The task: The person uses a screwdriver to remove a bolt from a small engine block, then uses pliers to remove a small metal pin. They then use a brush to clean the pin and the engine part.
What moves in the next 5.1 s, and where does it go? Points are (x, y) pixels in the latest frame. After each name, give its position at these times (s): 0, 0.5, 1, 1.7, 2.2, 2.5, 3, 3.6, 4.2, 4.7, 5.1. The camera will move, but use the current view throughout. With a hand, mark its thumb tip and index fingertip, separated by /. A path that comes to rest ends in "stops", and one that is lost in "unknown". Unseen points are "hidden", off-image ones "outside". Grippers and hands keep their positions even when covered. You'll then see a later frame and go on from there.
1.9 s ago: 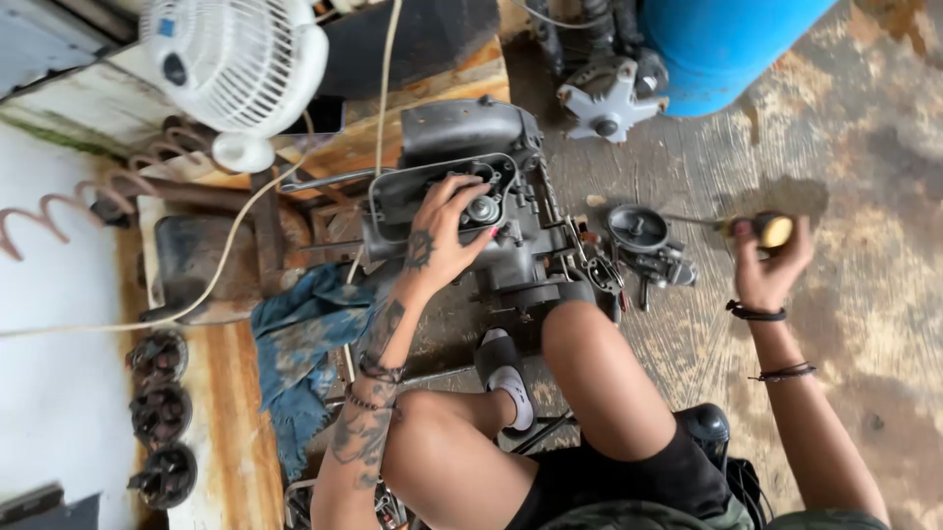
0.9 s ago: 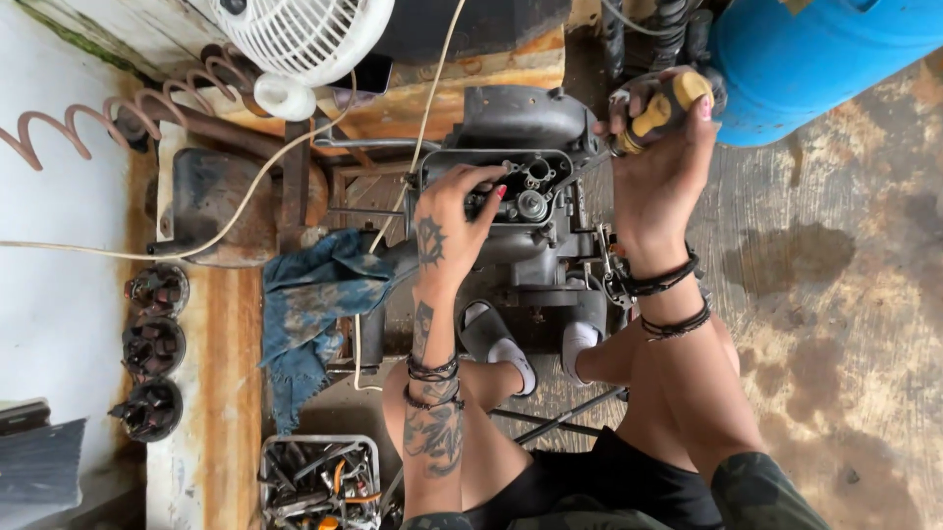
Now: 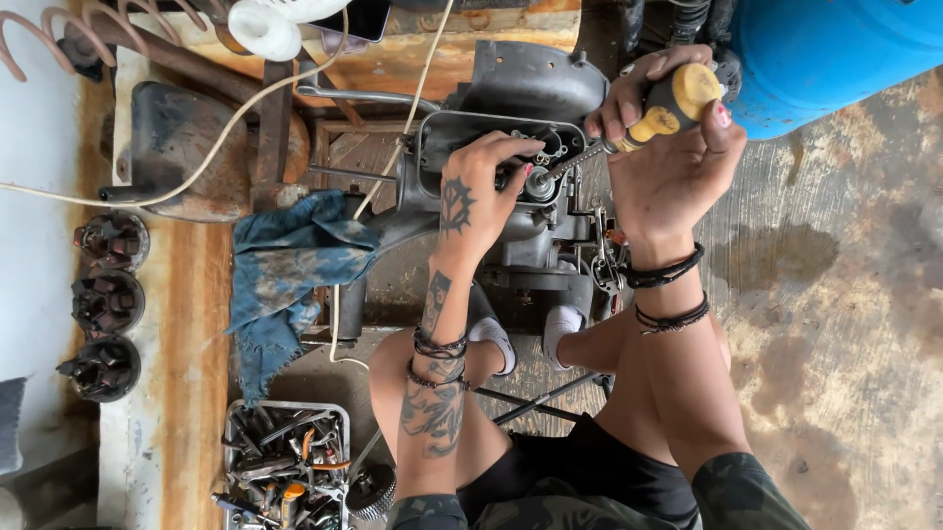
yellow and black screwdriver: (659, 115) (654, 120) (653, 120) (651, 114) (656, 122) (796, 198) (652, 349) hidden hidden (686, 414) (675, 419)
metal carburetor float bowl: (606, 271) (606, 271) (606, 271) (606, 271) (606, 271) (606, 271) (606, 271) (616, 273) (624, 298) (680, 333) (682, 341)
left hand: (524, 163)/(543, 147) (505, 165)/(535, 156) (508, 165)/(535, 157) (543, 192)/(540, 154) (545, 194)/(539, 162) (549, 192)/(548, 157) (558, 199)/(566, 164) (572, 183)/(572, 158) (574, 185)/(575, 158) (584, 184)/(583, 159) (588, 184)/(587, 159)
right hand: (707, 106)/(658, 85) (713, 110)/(660, 92) (713, 113)/(653, 96) (720, 98)/(678, 80) (725, 103)/(672, 90) (850, 190)/(812, 166) (628, 299)/(630, 309) (599, 288)/(627, 276) (605, 316)/(634, 292) (661, 346)/(677, 348) (667, 355)/(686, 358)

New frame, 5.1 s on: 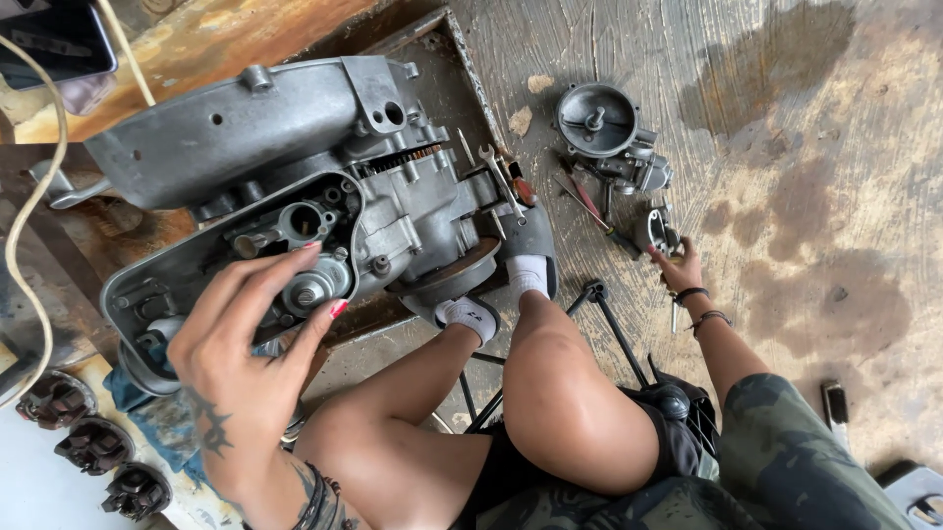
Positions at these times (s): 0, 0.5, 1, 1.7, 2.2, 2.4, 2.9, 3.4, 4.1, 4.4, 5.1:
yellow and black screwdriver: (675, 312) hidden hidden hidden hidden (813, 254) (650, 177) (683, 177) outside (159, 476) (347, 390)
black screwdriver with yellow cap: (619, 240) (619, 240) (611, 238) (637, 256) (661, 233) (647, 223) (544, 165) (491, 175) stops
left hand: (334, 286)/(315, 249) (337, 293)/(303, 246) (334, 292)/(308, 252) (327, 313)/(310, 260) (323, 328)/(297, 272) (330, 327)/(296, 270) (331, 330)/(302, 280) (288, 320)/(243, 262) (312, 306)/(258, 290) (328, 308)/(277, 284) (258, 375)/(243, 371)
right hand: (647, 249)/(674, 236) (656, 243)/(669, 243) (614, 251)/(633, 249) (641, 285)/(646, 261) (672, 263)/(681, 233) (659, 251)/(663, 218) (525, 192)/(533, 157) (662, 118)/(676, 131) outside (54, 437)/(96, 419) (346, 361)/(377, 339)

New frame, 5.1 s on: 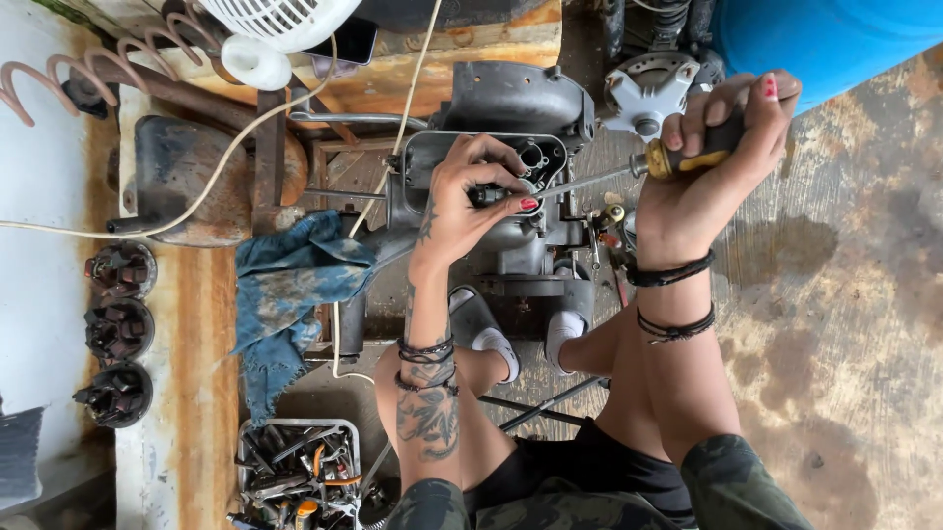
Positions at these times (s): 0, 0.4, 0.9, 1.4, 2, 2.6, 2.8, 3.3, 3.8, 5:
yellow and black screwdriver: (693, 150) (710, 148) (672, 159) (633, 158) (622, 148) (625, 152) (615, 177) (618, 143) (612, 134) (607, 138)
left hand: (538, 197)/(528, 193) (540, 193)/(522, 182) (525, 163)/(511, 172) (495, 165)/(513, 163) (505, 190)/(527, 188) (498, 176)/(525, 175) (500, 176)/(526, 170) (501, 183)/(524, 175) (501, 184)/(525, 174) (528, 212)/(528, 175)
right hand: (767, 90)/(749, 109) (783, 87)/(758, 122) (732, 99)/(716, 125) (677, 98)/(671, 111) (658, 84)/(650, 109) (662, 98)/(652, 120) (650, 133)/(641, 146) (686, 105)/(620, 133) (648, 119)/(614, 106) (628, 135)/(631, 104)

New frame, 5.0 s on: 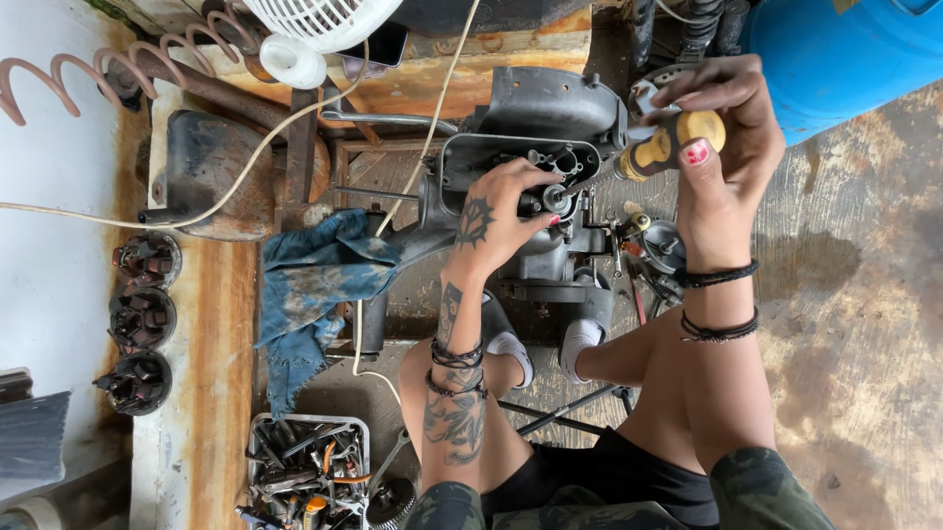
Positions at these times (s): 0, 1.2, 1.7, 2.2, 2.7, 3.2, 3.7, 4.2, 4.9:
yellow and black screwdriver: (663, 146) (662, 127) (652, 120) (655, 123) (656, 119) (653, 118) (649, 122) (659, 121) (649, 129)
right hand: (689, 143)/(687, 113) (708, 121)/(692, 85) (684, 138)/(667, 78) (665, 142)/(680, 79) (663, 138)/(693, 77) (663, 132)/(693, 84) (656, 136)/(699, 95) (692, 126)/(694, 97) (669, 145)/(678, 102)

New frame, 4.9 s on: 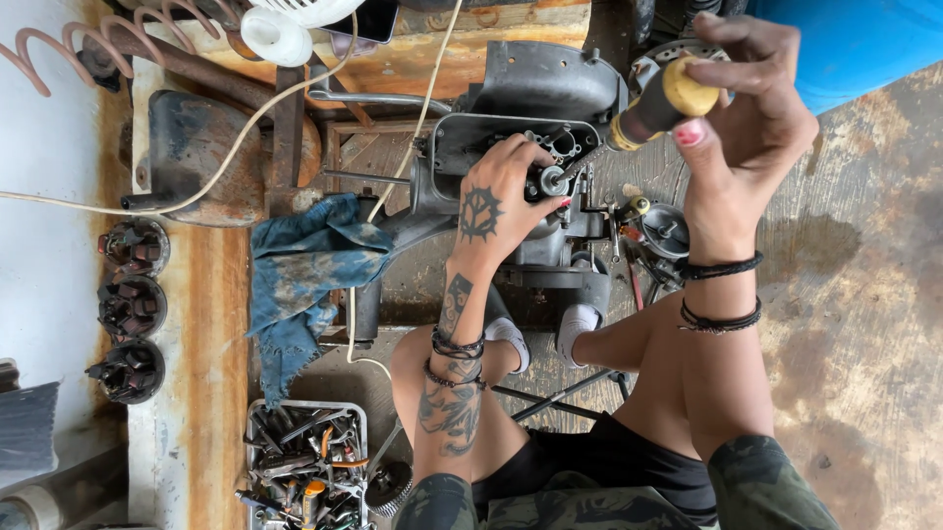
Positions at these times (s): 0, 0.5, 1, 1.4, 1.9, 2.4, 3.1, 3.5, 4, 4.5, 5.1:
yellow and black screwdriver: (659, 106) (661, 112) (671, 107) (678, 104) (671, 92) (672, 103) stops
left hand: (569, 199)/(547, 170) (570, 199)/(542, 170) (564, 204)/(560, 142) (566, 203)/(558, 147) (565, 205)/(557, 145) (567, 202)/(561, 150) (568, 200)/(556, 177) (568, 200)/(555, 177) (568, 200)/(560, 167) (568, 199)/(559, 166) (569, 199)/(554, 173)
right hand: (681, 124)/(691, 76) (687, 122)/(695, 83) (691, 116)/(702, 70) (710, 106)/(711, 71) (716, 104)/(712, 51) (703, 123)/(714, 63) (713, 105)/(716, 62) (711, 99)/(707, 65) (691, 98)/(701, 65) (695, 111)/(707, 71) (701, 107)/(717, 74)

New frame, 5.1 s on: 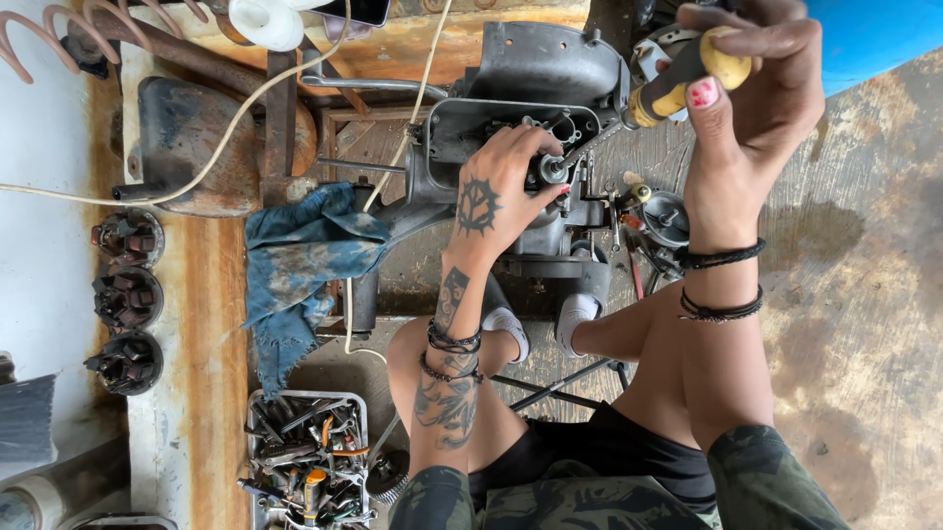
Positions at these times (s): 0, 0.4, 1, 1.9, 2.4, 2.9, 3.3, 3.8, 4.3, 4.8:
yellow and black screwdriver: (681, 79) (683, 72) (681, 72) (681, 88) (682, 92) (675, 101) (672, 92) stops
left hand: (568, 186)/(553, 159) (568, 186)/(557, 154) (567, 185)/(555, 162) (567, 184)/(554, 164) (568, 185)/(555, 163) (567, 184)/(554, 164) (573, 187)/(553, 135) stops
right hand: (706, 87)/(723, 52) (741, 71)/(738, 35) (734, 72)/(739, 37) (707, 92)/(741, 56) (708, 99)/(747, 59) (687, 107)/(732, 65) (693, 102)/(720, 56) (704, 93)/(726, 51) (715, 89)/(730, 34) (714, 98)/(727, 41)

